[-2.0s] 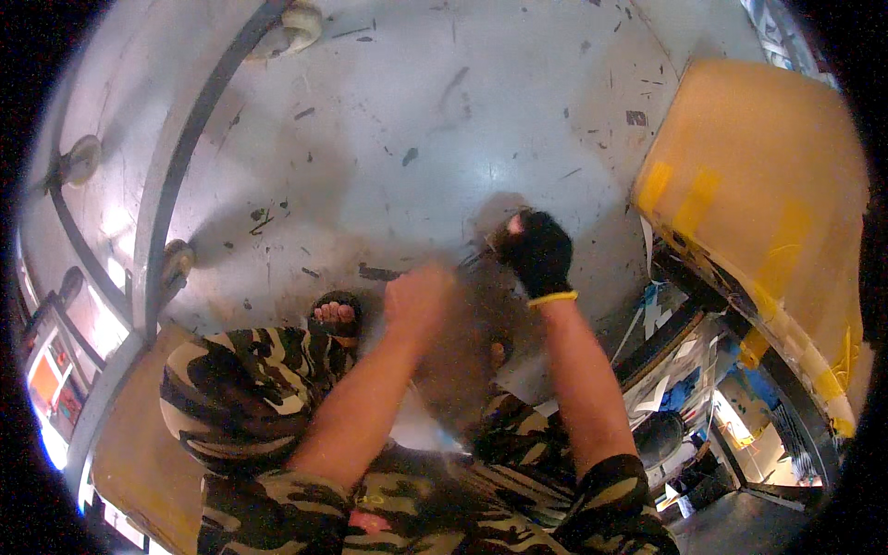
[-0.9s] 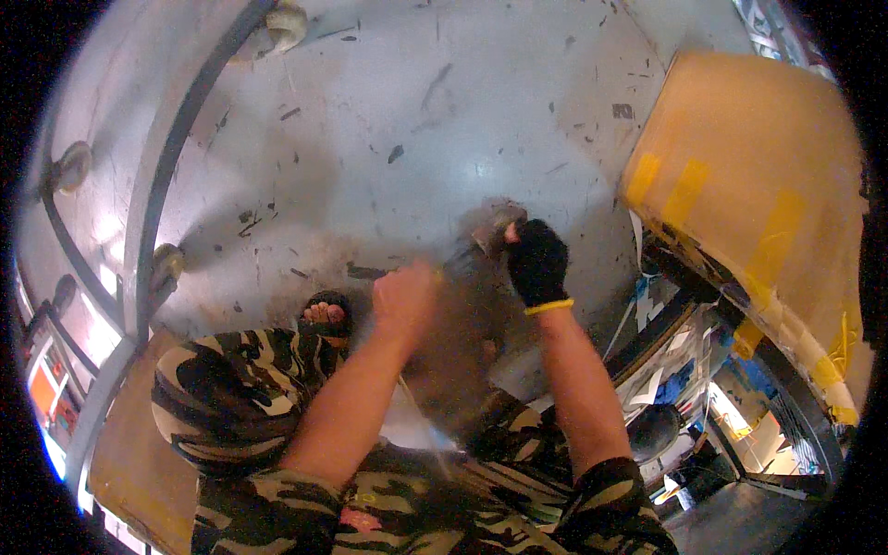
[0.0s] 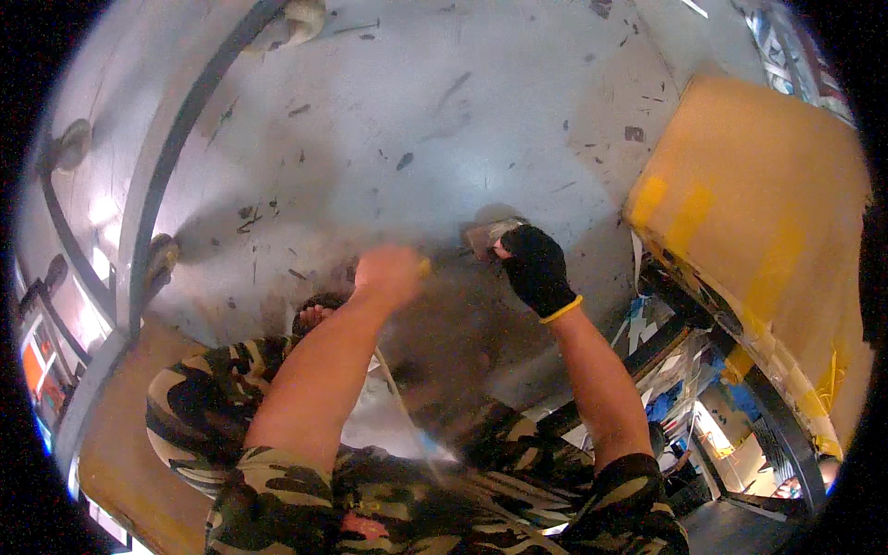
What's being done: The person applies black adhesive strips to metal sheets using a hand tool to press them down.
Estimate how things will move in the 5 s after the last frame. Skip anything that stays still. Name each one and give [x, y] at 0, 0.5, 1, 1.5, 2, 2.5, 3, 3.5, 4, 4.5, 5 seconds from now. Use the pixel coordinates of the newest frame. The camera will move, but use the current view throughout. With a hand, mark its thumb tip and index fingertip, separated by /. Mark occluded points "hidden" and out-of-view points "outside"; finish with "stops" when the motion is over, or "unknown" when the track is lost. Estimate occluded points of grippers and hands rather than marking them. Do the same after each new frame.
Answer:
right hand: [499, 242]/[500, 239] [495, 230]/[497, 226] [494, 242]/[498, 239] [493, 234]/[484, 227] [506, 225]/[511, 221] [503, 236]/[506, 234] [498, 233]/[502, 230] [494, 231]/[497, 228] [519, 237]/[525, 231] [511, 254]/[515, 256] [501, 262]/[505, 261]

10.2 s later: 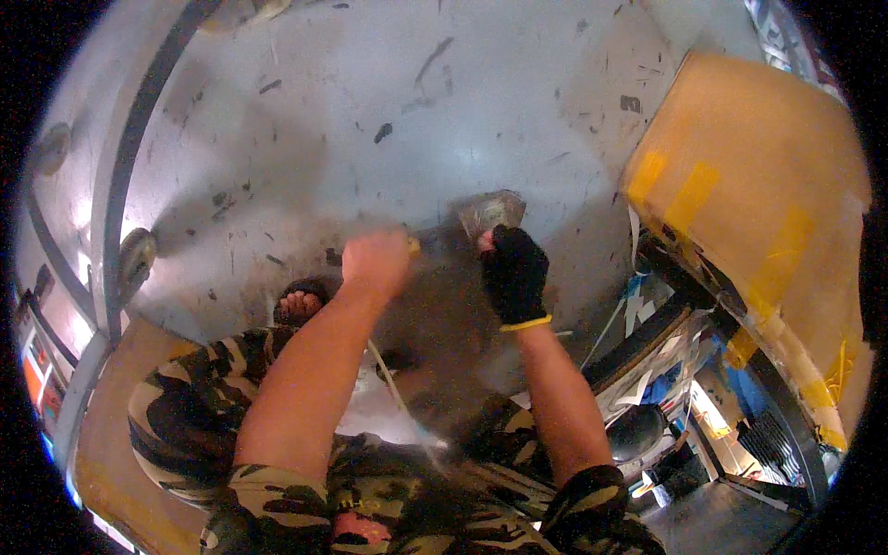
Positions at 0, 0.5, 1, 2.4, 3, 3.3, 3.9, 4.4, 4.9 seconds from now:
yellow-handled sealing iron: [443, 234] [443, 237] [441, 237] [445, 238] [439, 237] [439, 240] [441, 235] [498, 229] [602, 237]
left hand: [399, 265]/[392, 249] [401, 269]/[393, 248] [400, 256]/[395, 253] [407, 265]/[401, 253] [398, 260]/[393, 250] [397, 263]/[392, 248] [399, 256]/[396, 249] [444, 253]/[437, 237] [520, 253]/[502, 228]
right hand: [489, 238]/[497, 239] [488, 233]/[494, 236] [489, 230]/[495, 236] [574, 218]/[580, 215] [510, 210]/[516, 210] [493, 207]/[501, 211] [521, 207]/[526, 209] [610, 364]/[612, 358] [576, 416]/[591, 413]

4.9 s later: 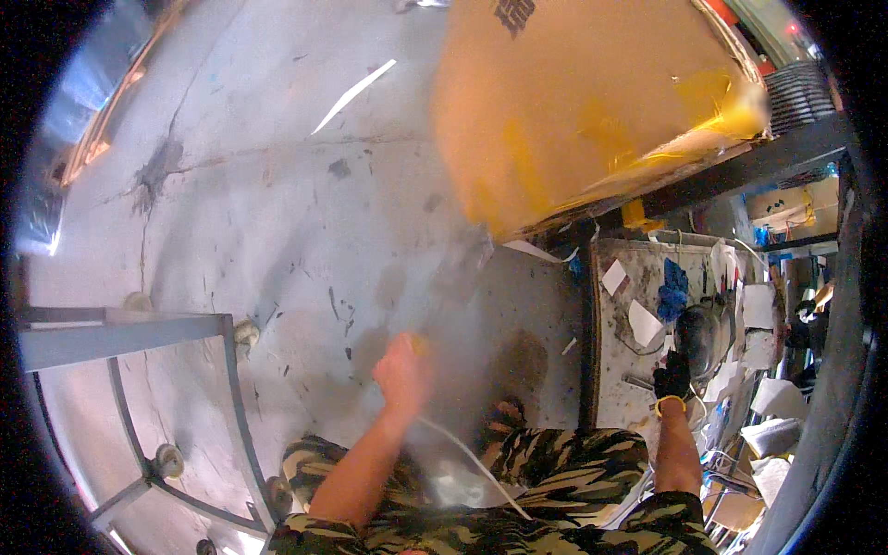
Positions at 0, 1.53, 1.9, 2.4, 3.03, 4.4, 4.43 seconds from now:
black adhesive strip with metal rod: hidden [821, 390] [821, 390] [821, 390] [836, 393] [848, 376] [847, 374]
white backing paper strip: hidden [799, 407] [799, 407] [799, 407] [814, 430] stops

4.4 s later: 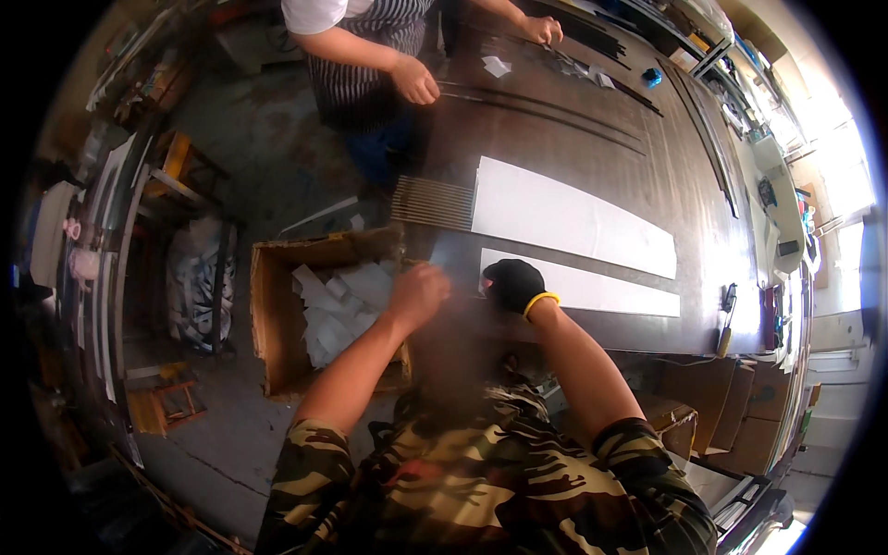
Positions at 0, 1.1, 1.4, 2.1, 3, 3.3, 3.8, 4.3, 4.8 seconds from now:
yellow-handled sealing iron: [727, 321] [727, 321] [727, 321] [711, 341] [688, 338] [604, 333] [702, 339] [623, 339] [565, 335]
black adhesive strip with metal rod: [555, 287] [569, 290] [554, 277] [583, 289] [600, 291] [602, 288] [601, 291] stops
white backing paper strip: [580, 289] [786, 445] [669, 518] hidden hidden hidden hidden hidden hidden
left hand: [444, 290]/[441, 293] [419, 291]/[416, 289] [407, 284]/[410, 281] [413, 290]/[413, 278] [424, 285]/[423, 282] [422, 282]/[422, 277] [422, 290]/[420, 282] [417, 293]/[415, 282] [416, 293]/[413, 281]
right hand: [490, 290]/[493, 288] [775, 487]/[777, 487] [653, 491]/[659, 493] [686, 363]/[689, 357] [673, 354]/[672, 360] [595, 355]/[603, 350] [690, 352]/[687, 362] [633, 349]/[634, 358] [560, 362]/[569, 357]

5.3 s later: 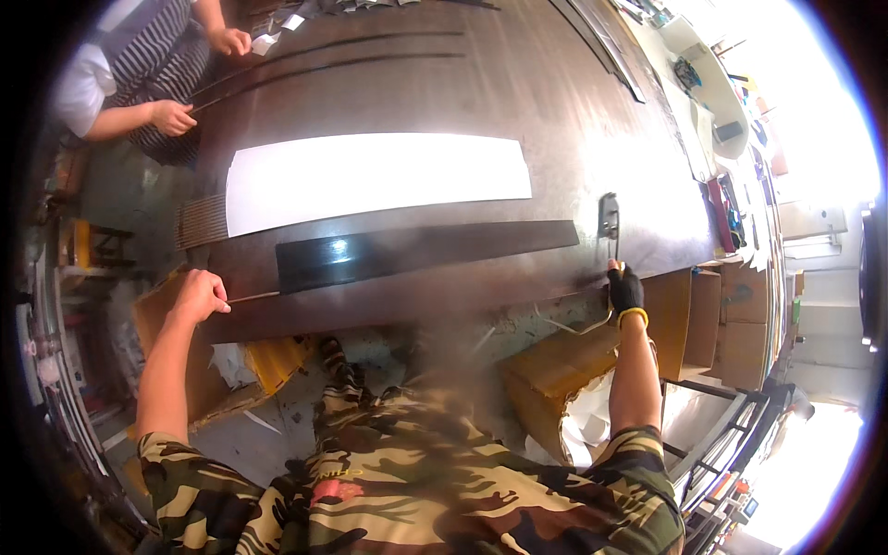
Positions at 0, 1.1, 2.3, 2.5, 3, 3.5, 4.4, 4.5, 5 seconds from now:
black adhesive strip with metal rod: [420, 251] [343, 266] [300, 53] [300, 53] [300, 53] [300, 53] hidden hidden hidden
black adhesive strip with metal rod: hidden hidden hidden [355, 214] [341, 241] [347, 269] [374, 268] [370, 266] [391, 261]
white backing paper strip: hidden hidden hidden [377, 200] [366, 229] [380, 261] [430, 258] [465, 243] [712, 453]
left hand: [225, 309]/[220, 300] [262, 316]/[259, 309] [188, 239]/[188, 249] [193, 245]/[199, 254] [189, 298]/[195, 309] [250, 309]/[244, 304] [249, 307]/[244, 304] [244, 310]/[240, 307] [221, 313]/[219, 308]
right hand: [605, 266]/[617, 267] [467, 276]/[471, 286] [301, 273]/[304, 232] [255, 303]/[256, 280] [386, 251]/[381, 287] [294, 297]/[298, 282] [387, 258]/[388, 263] [498, 266]/[497, 269] [658, 431]/[660, 435]

